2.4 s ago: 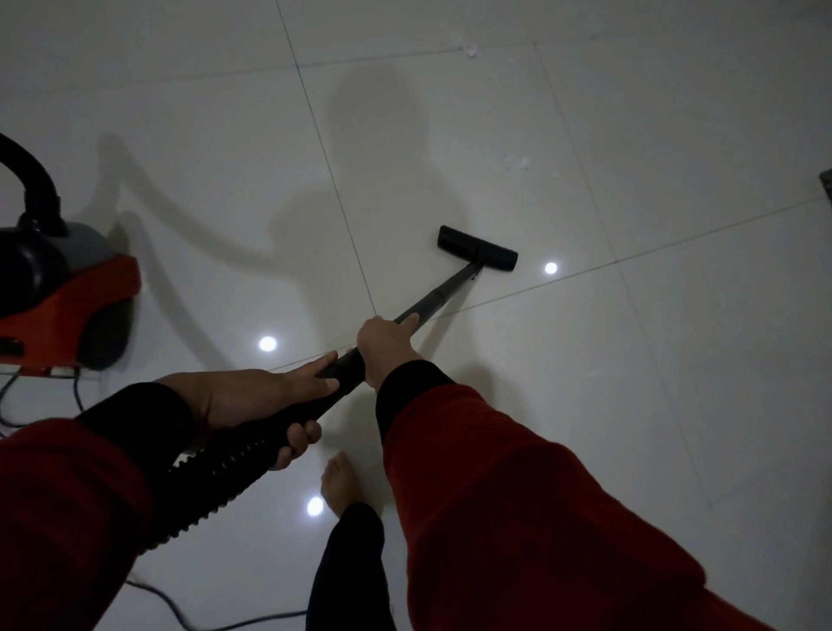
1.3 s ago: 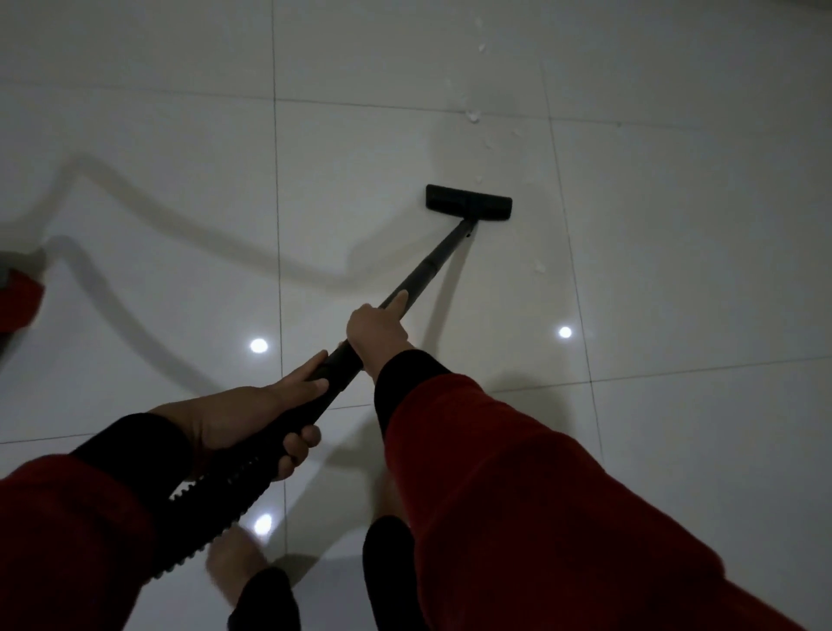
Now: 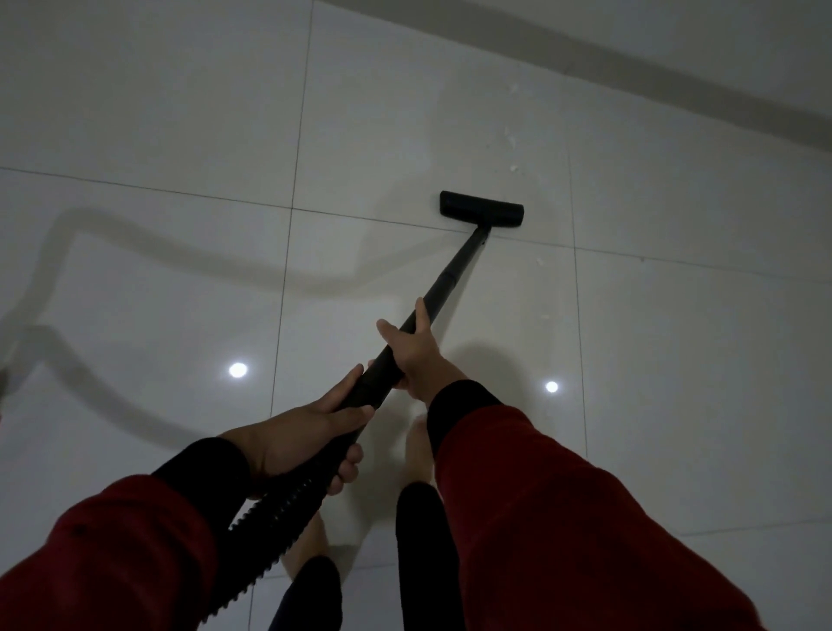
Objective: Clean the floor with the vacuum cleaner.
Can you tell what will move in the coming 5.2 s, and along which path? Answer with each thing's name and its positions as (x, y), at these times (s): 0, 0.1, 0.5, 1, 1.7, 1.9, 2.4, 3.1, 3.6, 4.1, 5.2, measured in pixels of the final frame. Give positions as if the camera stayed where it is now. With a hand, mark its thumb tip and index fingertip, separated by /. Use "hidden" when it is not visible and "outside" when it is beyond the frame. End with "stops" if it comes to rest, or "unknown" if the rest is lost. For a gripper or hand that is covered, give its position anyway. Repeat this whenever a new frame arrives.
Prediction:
black vacuum wand with floor nozzle and hose: (430, 303) (436, 286) (479, 199) (492, 112) (530, 26) (547, 38) (568, 93) (561, 211) (585, 167) (594, 101) (557, 249)
left hand: (374, 408)/(368, 357) (383, 387)/(374, 340) (445, 277)/(428, 245) (477, 156)/(458, 139) (514, 45)/(501, 36) (533, 59)/(519, 52) (550, 117)/(536, 106) (544, 264)/(525, 235) (565, 211)/(548, 188) (587, 134)/(569, 118) (523, 304)/(509, 272)
right hand: (375, 323)/(416, 299) (383, 307)/(424, 286) (427, 226)/(476, 216) (455, 137)/(488, 135) (496, 51)/(524, 56) (512, 64)/(537, 67) (526, 120)/(553, 121) (515, 234)/(545, 228) (540, 189)/(568, 185) (554, 124)/(575, 121) (509, 268)/(541, 265)

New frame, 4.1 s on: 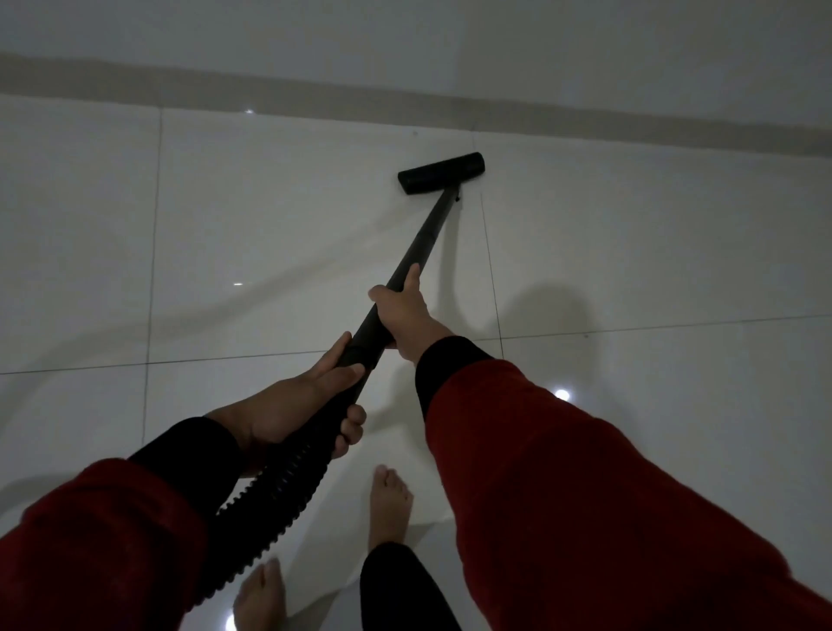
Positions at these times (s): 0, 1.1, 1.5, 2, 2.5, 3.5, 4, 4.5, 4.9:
black vacuum wand with floor nozzle and hose: (406, 271) (327, 546) outside outside outside outside outside outside outside
left hand: (362, 362)/(355, 321) outside outside outside outside outside unknown
right hand: (371, 293)/(415, 266) (291, 544)/(359, 503) outside outside outside outside outside outside outside

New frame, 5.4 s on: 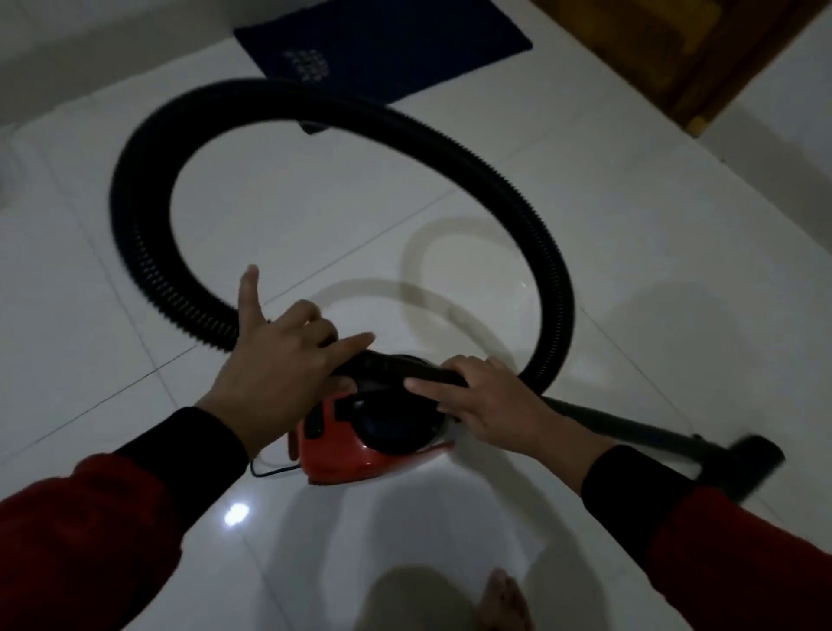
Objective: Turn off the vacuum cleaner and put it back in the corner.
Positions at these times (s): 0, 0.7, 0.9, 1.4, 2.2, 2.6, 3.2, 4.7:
black vacuum wand with floor nozzle and hose: (539, 406) (441, 389) (438, 386) (437, 391) (445, 368) (468, 198) outside outside
red and black vacuum cleaner body: (374, 423) (374, 423) (374, 423) (374, 423) (392, 395) (384, 318) (241, 26) (296, 55)
left hand: (341, 382)/(358, 331) (327, 368)/(301, 337) (331, 423)/(315, 401) (329, 441)/(321, 426) (352, 387)/(354, 363) (327, 238)/(321, 197) outside outside
right hand: (442, 395)/(404, 370) (396, 408)/(374, 387) (397, 409)/(378, 393) (396, 410)/(377, 394) (407, 386)/(382, 376) (403, 233)/(369, 212) outside outside

